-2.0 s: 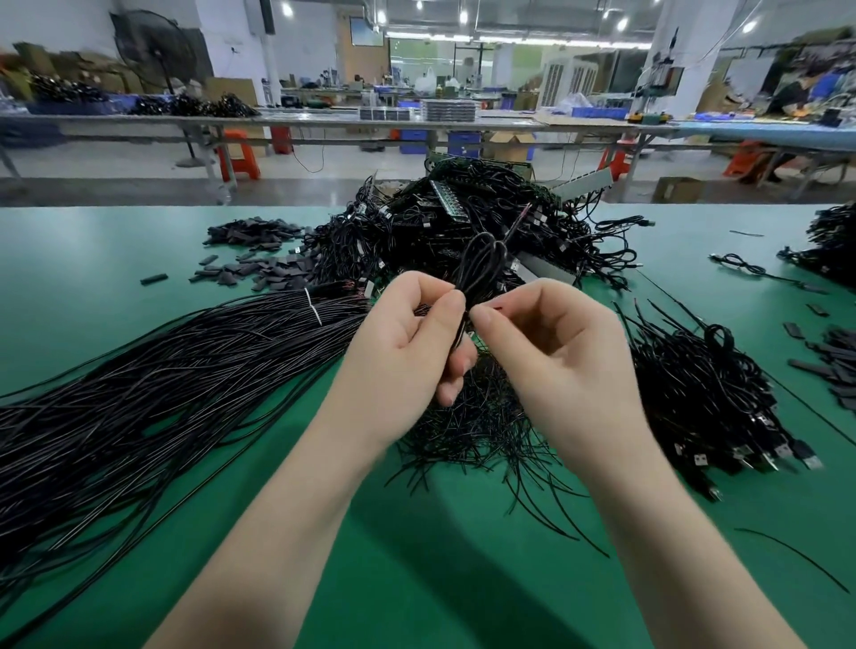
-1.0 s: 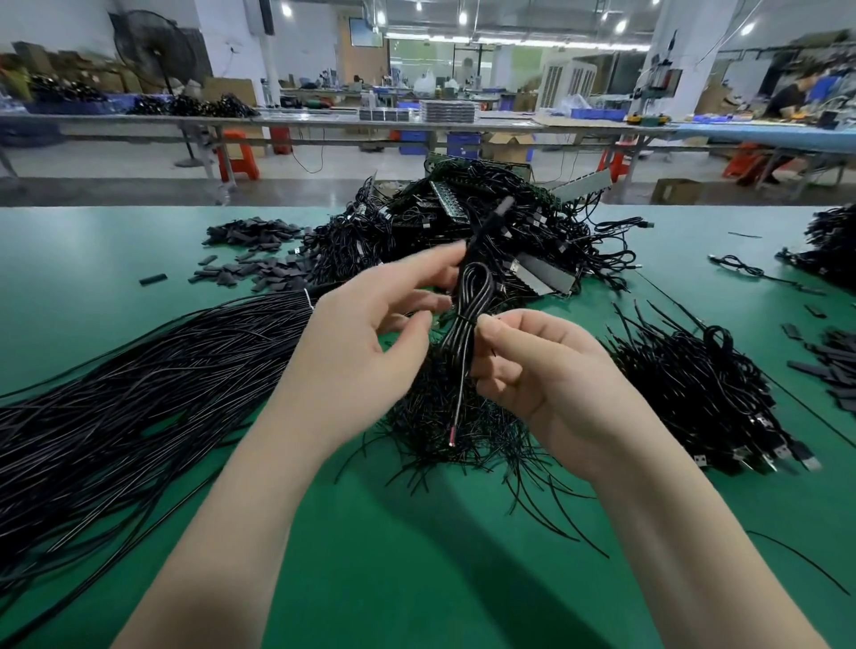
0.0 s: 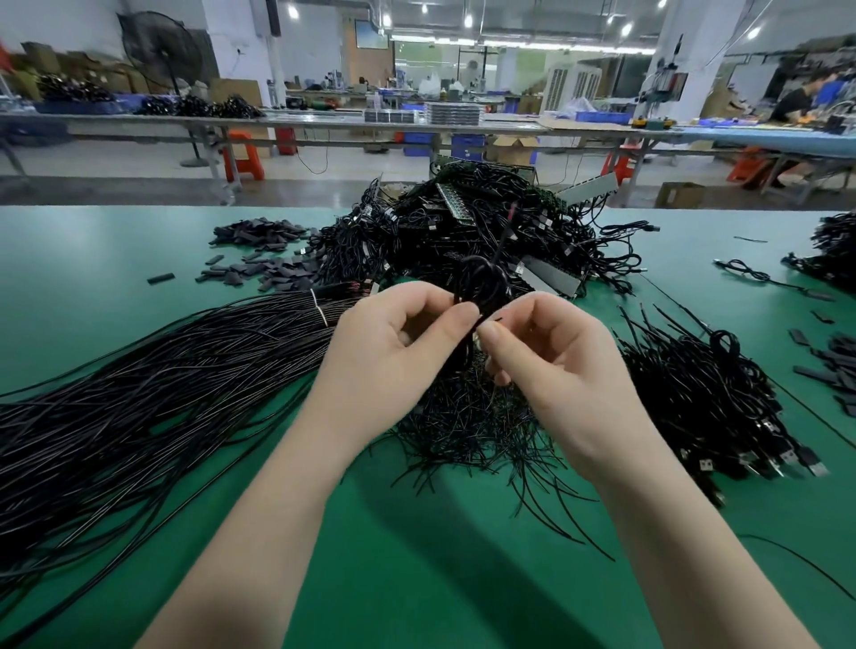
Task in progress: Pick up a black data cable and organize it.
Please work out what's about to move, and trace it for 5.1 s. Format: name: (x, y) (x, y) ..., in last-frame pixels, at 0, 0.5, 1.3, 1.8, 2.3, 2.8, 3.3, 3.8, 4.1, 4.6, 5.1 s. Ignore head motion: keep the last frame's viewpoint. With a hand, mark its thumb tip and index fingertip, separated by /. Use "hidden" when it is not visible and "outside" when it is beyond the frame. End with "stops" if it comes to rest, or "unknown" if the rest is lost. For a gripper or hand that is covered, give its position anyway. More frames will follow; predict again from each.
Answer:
black USB data cable: (475, 310) (451, 343) (459, 359) (457, 342) (497, 305) (711, 360) hidden hidden hidden hidden hidden
black USB data cable: hidden hidden hidden hidden hidden hidden (240, 379) (270, 270) (328, 279) (244, 260) (389, 257)
left hand: (474, 309)/(473, 333) (448, 303)/(458, 301) (447, 353)/(476, 327) (484, 335)/(484, 347) (462, 311)/(476, 291) (333, 330)/(348, 310) (242, 372)/(238, 374) (266, 267)/(267, 269) (300, 282)/(299, 280) (156, 364)/(155, 364) (272, 327)/(262, 319)
right hand: (473, 324)/(487, 344) (478, 326)/(477, 332) (467, 355)/(475, 371) (488, 319)/(490, 332) (507, 307)/(508, 300) (733, 364)/(713, 350) (687, 327)/(678, 307) (604, 304)/(592, 279) (419, 370)/(429, 289) (321, 132)/(338, 126) unknown

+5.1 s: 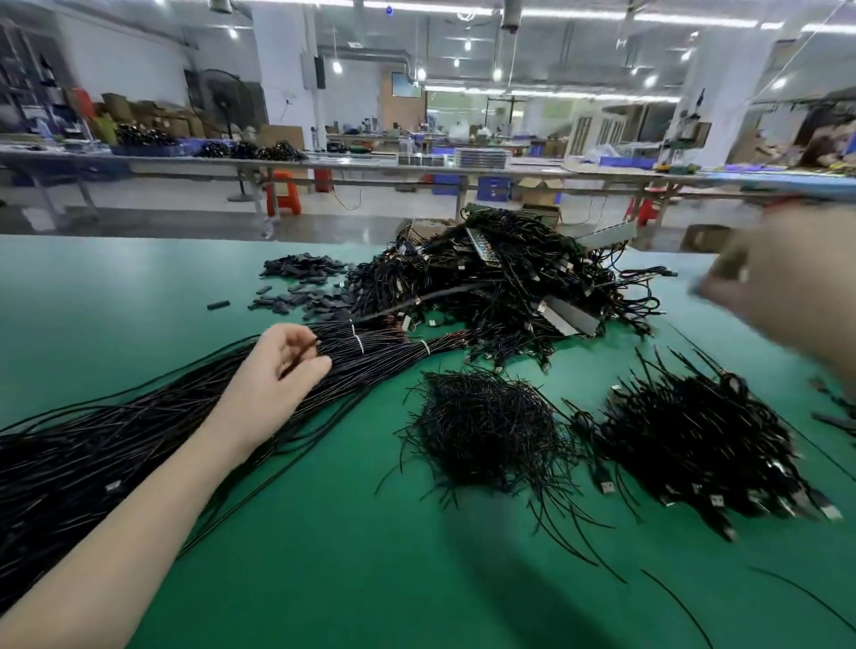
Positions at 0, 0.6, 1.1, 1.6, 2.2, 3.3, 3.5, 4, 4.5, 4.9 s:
black USB data cable: (428, 297) (508, 325) (456, 366) (463, 405) (450, 384) (468, 348) (460, 358) (454, 342) (455, 343) (465, 350)
left hand: (329, 351)/(321, 345) (480, 275)/(500, 278) (435, 275)/(485, 288) (500, 359)/(508, 422) (489, 344)/(484, 399) (470, 304)/(505, 323) (456, 303)/(484, 318) (444, 289)/(488, 306) (438, 287)/(486, 306) (462, 291)/(491, 310)

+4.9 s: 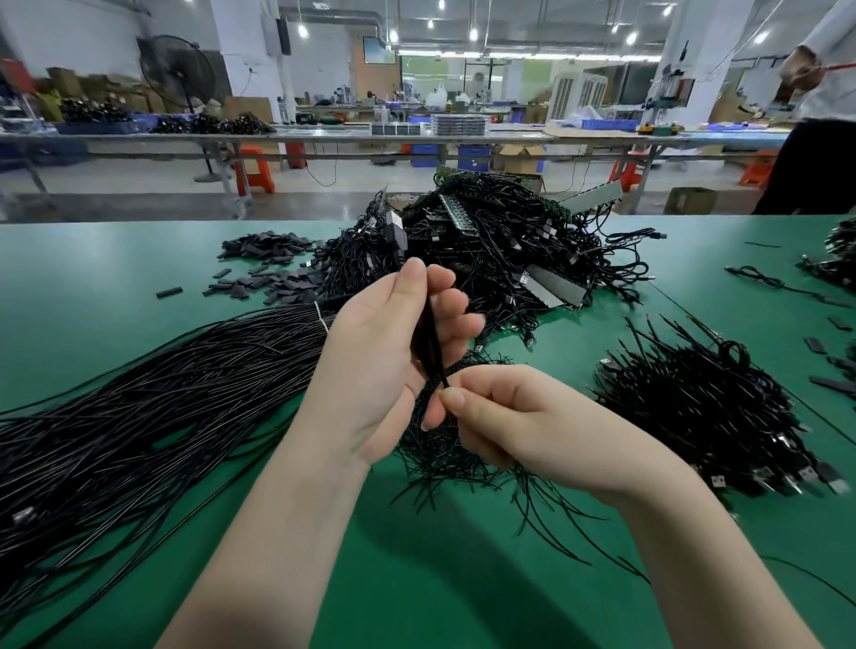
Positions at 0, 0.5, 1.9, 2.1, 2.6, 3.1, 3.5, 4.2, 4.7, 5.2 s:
black USB data cable: (427, 335) (440, 336) (523, 453) (506, 417) (356, 284) (422, 306) (481, 349) (490, 387) (523, 432) (478, 332)
black twist tie: hidden hidden hidden hidden (491, 417) (529, 364) (503, 328) (485, 375) (516, 415) (492, 334)
left hand: (419, 262)/(455, 284) (452, 287)/(476, 325) (528, 443)/(511, 438) (499, 407)/(493, 426) (357, 274)/(386, 286) (423, 314)/(440, 336) (477, 357)/(485, 390) (485, 383)/(480, 387) (521, 422)/(497, 434) (492, 325)/(516, 350)
right hand: (443, 394)/(428, 433) (412, 373)/(432, 353) (507, 440)/(536, 467) (524, 372)/(501, 449) (487, 412)/(495, 410) (537, 344)/(535, 351) (511, 324)/(510, 328) (487, 361)/(491, 372) (515, 401)/(521, 406) (502, 325)/(511, 344)

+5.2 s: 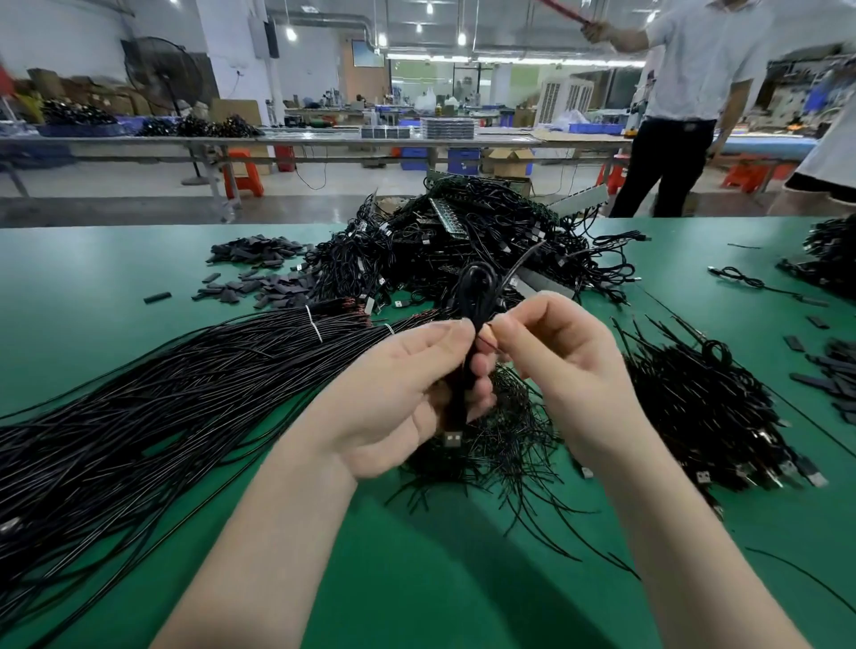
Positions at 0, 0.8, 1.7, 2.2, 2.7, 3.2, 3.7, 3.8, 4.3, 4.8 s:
black USB data cable: (468, 335) (458, 346) (477, 354) (479, 356) (485, 353) (498, 335) (492, 361) (511, 375) (472, 320) (475, 326)
black twist tie: (481, 336) (470, 344) (494, 333) (496, 337) (511, 326) (520, 315) (502, 340) (500, 337) (486, 319) (491, 322)
left hand: (482, 327)/(505, 351) (463, 329)/(477, 335) (482, 349)/(500, 350) (491, 348)/(507, 338) (453, 354)/(506, 331) (499, 330)/(516, 347) (461, 335)/(494, 339) (468, 348)/(503, 351) (484, 330)/(492, 300) (485, 332)/(496, 313)
right hand: (491, 327)/(501, 346) (483, 338)/(489, 335) (494, 329)/(506, 365) (493, 329)/(506, 364) (499, 338)/(532, 370) (513, 316)/(526, 356) (494, 348)/(547, 374) (503, 350)/(554, 367) (486, 321)/(480, 327) (487, 326)/(487, 353)

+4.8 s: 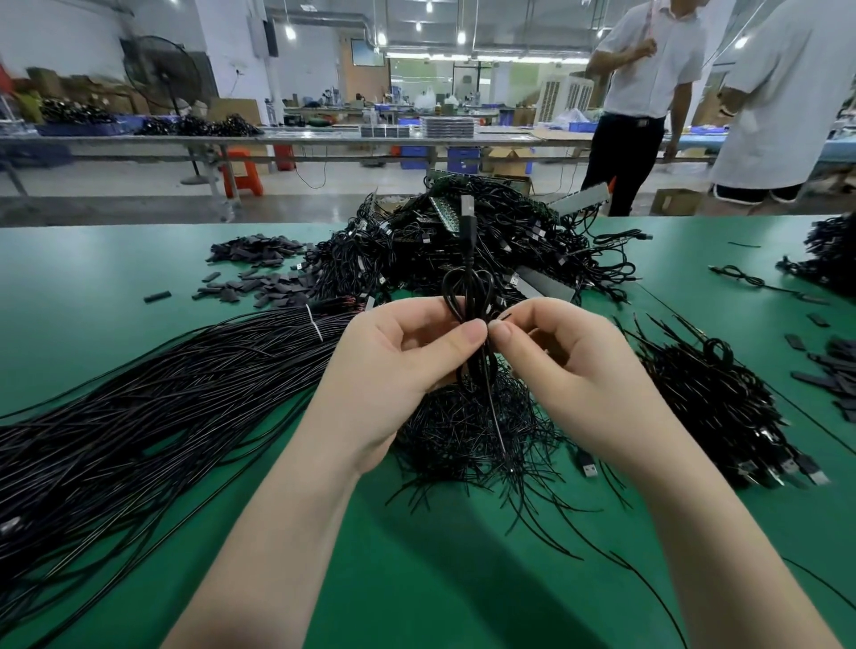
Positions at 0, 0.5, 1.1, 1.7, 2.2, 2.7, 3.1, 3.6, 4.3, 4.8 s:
black USB data cable: (476, 324) (480, 315) (482, 334) (500, 349) (496, 305) (453, 344) (484, 328) (527, 305) (687, 368) (669, 369)
left hand: (487, 329)/(497, 311) (481, 335)/(499, 298) (491, 339)/(497, 324) (465, 332)/(505, 326) (421, 268)/(473, 355) (434, 337)/(484, 371) (466, 360)/(499, 345) (469, 347)/(477, 284) (288, 357)/(289, 331) (241, 389)/(234, 390)
right hand: (489, 324)/(488, 351) (489, 317)/(491, 362) (499, 313)/(499, 341) (484, 337)/(497, 348) (514, 308)/(517, 327) (496, 337)/(487, 340) (494, 320)/(511, 364) (522, 296)/(518, 297) (665, 375)/(681, 358) (644, 371)/(666, 347)

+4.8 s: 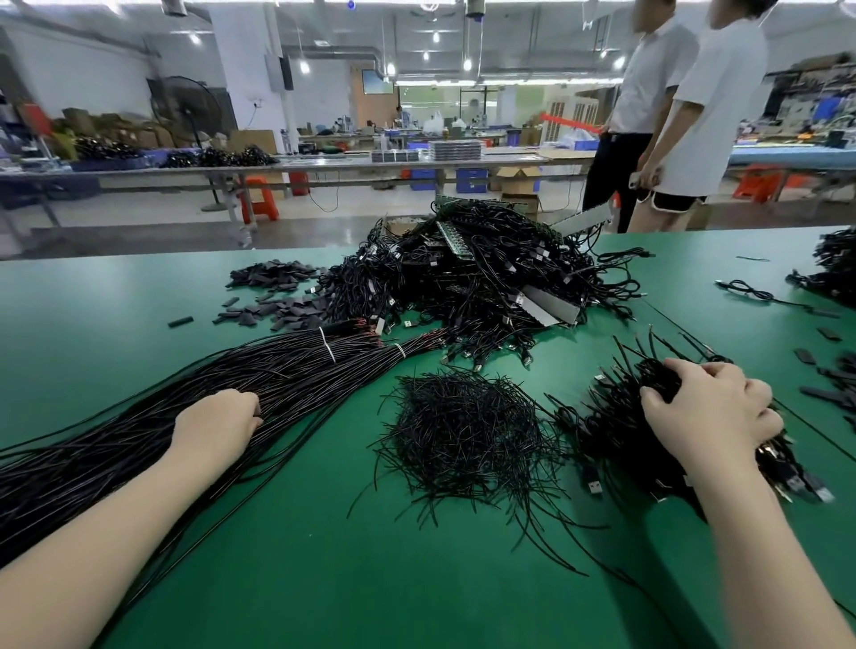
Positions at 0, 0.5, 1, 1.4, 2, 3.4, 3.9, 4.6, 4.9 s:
black USB data cable: (257, 415) (211, 287) (209, 312) (352, 323) (494, 344) (479, 383) (454, 347) (432, 374) (403, 393)
left hand: (259, 410)/(252, 410) (196, 285)/(197, 289) (173, 354)/(186, 347) (231, 319)/(249, 313) (464, 339)/(484, 332) (484, 381)/(507, 431) (438, 348)/(481, 362) (432, 309)/(495, 323) (438, 330)/(468, 391)
right hand: (647, 388)/(668, 364) (622, 333)/(684, 295) (249, 269)/(275, 299) (638, 298)/(672, 333) (474, 351)/(515, 324) (504, 366)/(510, 404) (476, 351)/(456, 378) (431, 402)/(410, 438) (460, 409)/(510, 434)

